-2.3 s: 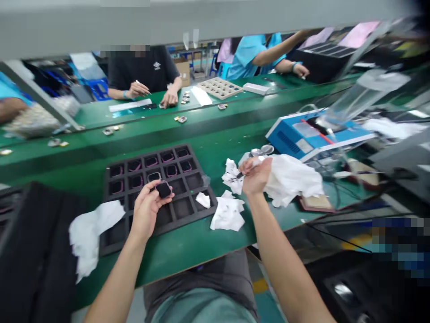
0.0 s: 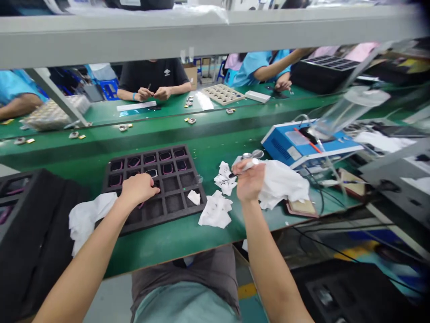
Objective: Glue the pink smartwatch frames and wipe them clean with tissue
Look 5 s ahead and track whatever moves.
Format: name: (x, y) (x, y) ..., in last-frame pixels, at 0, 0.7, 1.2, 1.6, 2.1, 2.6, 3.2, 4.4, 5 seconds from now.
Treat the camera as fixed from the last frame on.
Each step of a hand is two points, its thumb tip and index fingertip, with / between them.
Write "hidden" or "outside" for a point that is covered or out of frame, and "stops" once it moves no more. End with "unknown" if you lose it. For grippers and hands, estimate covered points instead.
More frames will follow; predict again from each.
glue syringe with black barrel and white plunger: (247, 166) (224, 179) (182, 185) (183, 184) (177, 162) (230, 158) (214, 168) stops
pink smartwatch frame with black screen: hidden (157, 172) (174, 192) (177, 194) (178, 194) (182, 193) (186, 193) stops
clear protective screen film: hidden hidden hidden hidden (173, 166) (179, 176) stops
left hand: (160, 190)/(154, 189) (163, 173)/(162, 171) (178, 205)/(174, 183) (181, 204)/(177, 189) (182, 205)/(178, 190) (185, 204)/(181, 189) (189, 201)/(184, 188) stops
right hand: (262, 164)/(238, 171) (231, 174)/(224, 184) (178, 187)/(174, 188) (179, 186)/(183, 192) (176, 166)/(178, 165) (247, 149)/(233, 166) (237, 148)/(224, 174) (232, 148)/(223, 173) (231, 151)/(225, 173)

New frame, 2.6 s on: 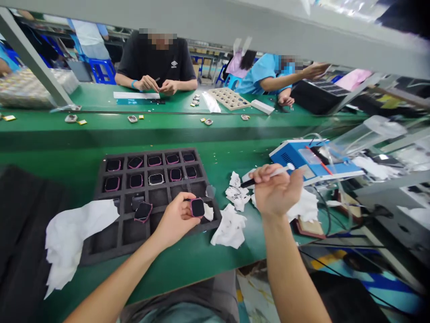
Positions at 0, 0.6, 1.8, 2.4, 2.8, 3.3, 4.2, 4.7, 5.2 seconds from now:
glue syringe with black barrel and white plunger: (267, 176) (242, 184) (240, 186) (240, 186) (238, 186) (237, 187) stops
right hand: (298, 170)/(267, 185) (284, 167)/(256, 193) (276, 166)/(253, 192) (274, 169)/(253, 191) (270, 169)/(252, 191) (271, 170)/(251, 192) (262, 173)/(250, 193) (258, 172)/(249, 194) (254, 170)/(249, 194)

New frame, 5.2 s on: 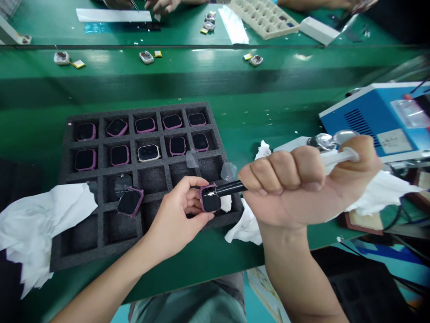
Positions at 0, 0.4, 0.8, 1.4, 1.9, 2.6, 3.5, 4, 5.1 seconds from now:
glue syringe with black barrel and white plunger: (282, 175) (281, 175) (280, 177) (280, 178) (280, 180) (280, 181) (286, 178) (289, 178) (292, 166)
right hand: (374, 136)/(311, 185) (370, 134)/(310, 186) (387, 142)/(310, 184) (397, 138)/(311, 186) (383, 144)/(309, 187) (344, 136)/(310, 189) (364, 128)/(319, 186) (371, 125)/(324, 185) outside/(324, 178)

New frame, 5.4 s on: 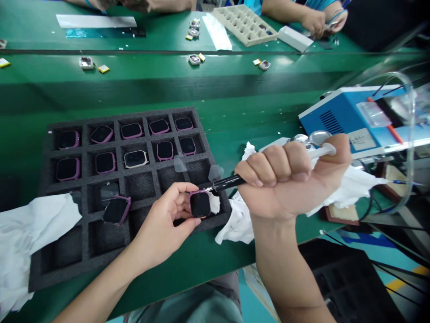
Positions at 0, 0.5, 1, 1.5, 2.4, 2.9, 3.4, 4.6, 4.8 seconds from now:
right hand: (388, 134)/(299, 179) (382, 134)/(299, 178) (379, 136)/(298, 178) (387, 136)/(300, 176) (381, 139)/(302, 175) (384, 132)/(304, 174) (383, 135)/(305, 174) (376, 139)/(305, 173) (379, 137)/(303, 173)

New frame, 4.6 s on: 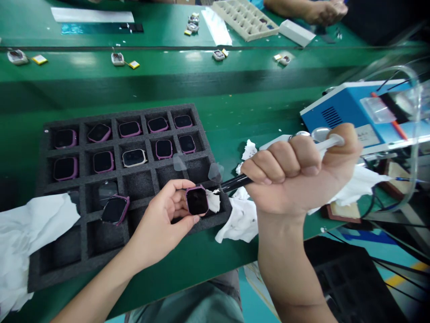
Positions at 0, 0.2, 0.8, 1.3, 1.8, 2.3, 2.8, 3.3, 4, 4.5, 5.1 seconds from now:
right hand: (383, 134)/(306, 171) (386, 132)/(305, 171) (383, 135)/(307, 171) (387, 136)/(307, 170) (375, 134)/(307, 170) (375, 135)/(306, 171) (380, 134)/(309, 171) (378, 134)/(308, 172) (342, 132)/(308, 173) (326, 123)/(306, 175) (324, 123)/(305, 176)

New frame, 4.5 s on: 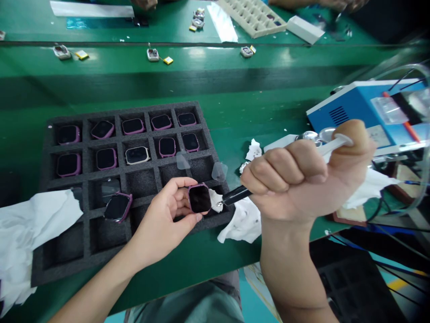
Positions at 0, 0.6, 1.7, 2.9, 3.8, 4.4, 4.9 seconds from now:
glue syringe with black barrel and white plunger: (284, 171) (283, 173) (273, 175) (262, 178) stops
right hand: (342, 121)/(316, 176) (340, 121)/(315, 176) (327, 128)/(305, 177) (352, 133)/(294, 180) (379, 134)/(293, 183) (361, 137)/(293, 183) (361, 136)/(292, 183)

